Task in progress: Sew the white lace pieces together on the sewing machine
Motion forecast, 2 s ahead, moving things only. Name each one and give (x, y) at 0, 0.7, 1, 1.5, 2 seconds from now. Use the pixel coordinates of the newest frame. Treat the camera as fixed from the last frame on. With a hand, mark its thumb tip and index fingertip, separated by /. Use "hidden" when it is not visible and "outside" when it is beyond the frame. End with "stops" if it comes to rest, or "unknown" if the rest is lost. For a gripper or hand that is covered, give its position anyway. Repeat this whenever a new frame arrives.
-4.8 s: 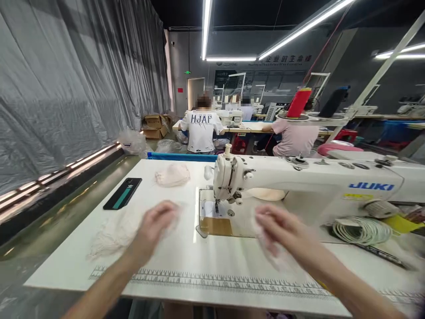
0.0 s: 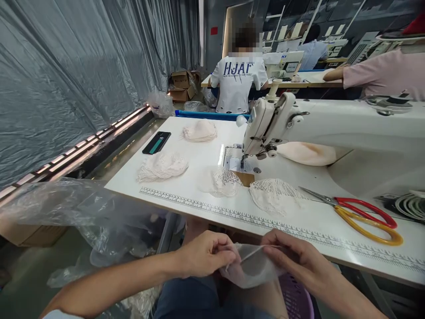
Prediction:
sheer white mesh piece: (251, 266) (253, 277) (263, 271) (286, 206) (305, 201)
left hand: (244, 258)/(242, 261) (254, 264)/(269, 266) (268, 279)/(263, 281) (264, 186)/(271, 176) (278, 193)/(277, 194)
right hand: (258, 245)/(263, 259) (268, 248)/(273, 267) (278, 279)/(288, 294) (318, 190)/(316, 195) unknown

